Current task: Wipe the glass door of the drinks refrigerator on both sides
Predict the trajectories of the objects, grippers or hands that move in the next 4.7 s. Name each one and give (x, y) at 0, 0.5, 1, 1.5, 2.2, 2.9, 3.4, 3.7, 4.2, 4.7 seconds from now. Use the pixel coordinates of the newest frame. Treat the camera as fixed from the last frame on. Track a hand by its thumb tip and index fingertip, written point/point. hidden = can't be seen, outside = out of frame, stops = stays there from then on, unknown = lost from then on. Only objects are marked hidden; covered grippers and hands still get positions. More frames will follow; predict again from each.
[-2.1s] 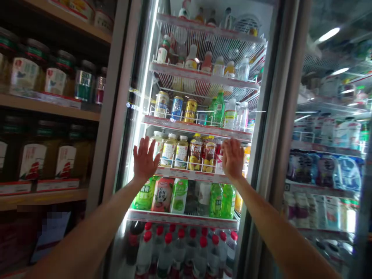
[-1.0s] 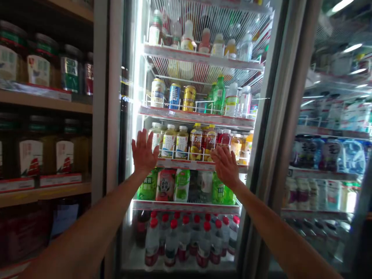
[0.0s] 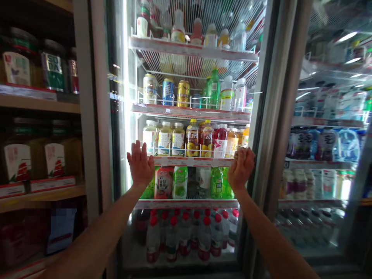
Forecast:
small white wiping tissue: (242, 154) (228, 166) (216, 183) (219, 187) (222, 197) (237, 159) (213, 155) (217, 138) (175, 147) (149, 110)
left hand: (151, 156)/(144, 142) (152, 160)/(144, 146) (153, 162)/(145, 148) (155, 169)/(147, 156) (154, 172)/(146, 158) (153, 173)/(147, 159) (153, 174)/(147, 160) (151, 175)/(148, 161) (133, 168)/(128, 155) (128, 173)/(127, 158)
right hand: (232, 163)/(236, 151) (220, 174)/(220, 162) (216, 189)/(212, 177) (214, 195)/(208, 184) (219, 205)/(216, 193) (226, 169)/(229, 156) (210, 165)/(206, 152) (208, 151)/(208, 137) (174, 159)/(163, 150) (146, 124)/(135, 112)

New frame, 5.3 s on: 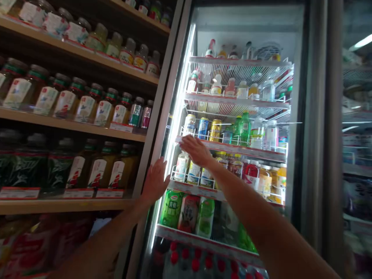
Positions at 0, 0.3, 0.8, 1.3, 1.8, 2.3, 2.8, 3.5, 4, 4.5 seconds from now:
small white wiping tissue: (189, 145) (221, 147) (293, 149) (271, 162) (251, 175) (271, 176) (273, 182) (280, 193) (267, 203) (249, 209)
left hand: (168, 175)/(167, 163) (192, 158)/(190, 145) (206, 162)/(204, 148) (206, 164)/(203, 151) (203, 171)/(202, 158) (203, 173)/(202, 159) (203, 175)/(201, 161) unknown
right hand: (190, 152)/(180, 145) (225, 150)/(218, 140) (277, 153)/(277, 141) unknown

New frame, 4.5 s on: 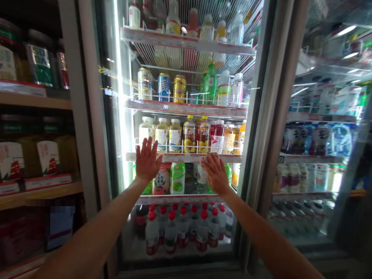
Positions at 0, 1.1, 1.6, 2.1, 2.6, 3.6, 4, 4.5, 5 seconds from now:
small white wiping tissue: (210, 164) (233, 163) (232, 183) (198, 196) (184, 179) (137, 182) (125, 194) (154, 166) (191, 134)
left hand: (162, 156)/(158, 141) (161, 162)/(158, 147) (159, 176)/(156, 162) (156, 188)/(157, 174) (144, 193)/(153, 181) (96, 205)/(104, 186) (90, 203)/(99, 182) (122, 176)/(126, 161) (152, 155)/(152, 140)
right hand: (213, 167)/(208, 155) (223, 169)/(224, 157) (229, 187)/(227, 175) (200, 197)/(189, 192) (182, 190)/(171, 184) (137, 188)/(125, 182) (124, 198)/(113, 194) (154, 169)/(141, 164) (184, 150)/(176, 141)

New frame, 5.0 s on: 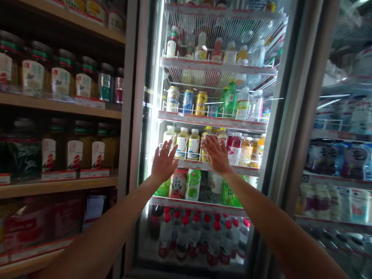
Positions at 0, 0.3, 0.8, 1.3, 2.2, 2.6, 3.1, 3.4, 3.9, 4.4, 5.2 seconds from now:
small white wiping tissue: (211, 144) (237, 146) (265, 143) (231, 144) (221, 143) (218, 141) (213, 139) (207, 140) (206, 140) (206, 140) (165, 144)
right hand: (204, 159)/(198, 149) (226, 157)/(220, 147) (252, 149)/(256, 136) (235, 149)/(229, 138) (243, 143)/(248, 128) (246, 153)/(252, 139) (245, 154)/(252, 141) (241, 154)/(253, 142) (243, 154)/(252, 143) (243, 155)/(252, 143) (239, 159)/(241, 147)

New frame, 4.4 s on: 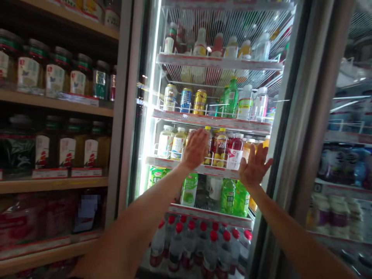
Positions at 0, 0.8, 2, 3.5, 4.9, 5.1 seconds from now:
small white wiping tissue: (201, 139) (156, 142) (152, 150) (203, 142) (151, 152) (163, 167)
left hand: (202, 144)/(205, 131) (170, 149)/(168, 136) (169, 157)/(167, 144) (202, 148)/(209, 138) (166, 160)/(164, 148) (168, 170)/(168, 158)
right hand: (242, 157)/(253, 144) (238, 161)/(241, 148) stops

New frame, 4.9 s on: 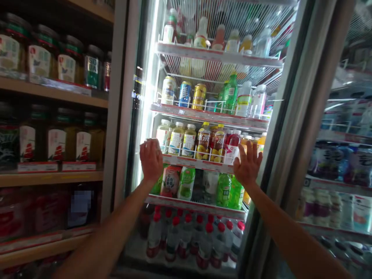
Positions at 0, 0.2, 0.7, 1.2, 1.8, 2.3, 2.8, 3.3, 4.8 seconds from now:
small white wiping tissue: (150, 147) (162, 162) (182, 173) (165, 157) (198, 172) (170, 177) (147, 182) (152, 169) (211, 151)
left hand: (165, 156)/(163, 143) (166, 165)/(167, 153) (181, 177)/(189, 168) (179, 167)/(181, 154) (193, 175)/(203, 167) (171, 184)/(176, 174) (159, 187)/(161, 176) (166, 177)/(166, 165) (211, 160)/(222, 153)
right hand: (236, 158)/(239, 144) (236, 158)/(239, 144) (236, 158)/(239, 144) (236, 158)/(239, 144) (236, 158)/(239, 144) (237, 158)/(240, 144) (237, 158)/(241, 144) (237, 158)/(241, 144) (244, 161)/(242, 145)

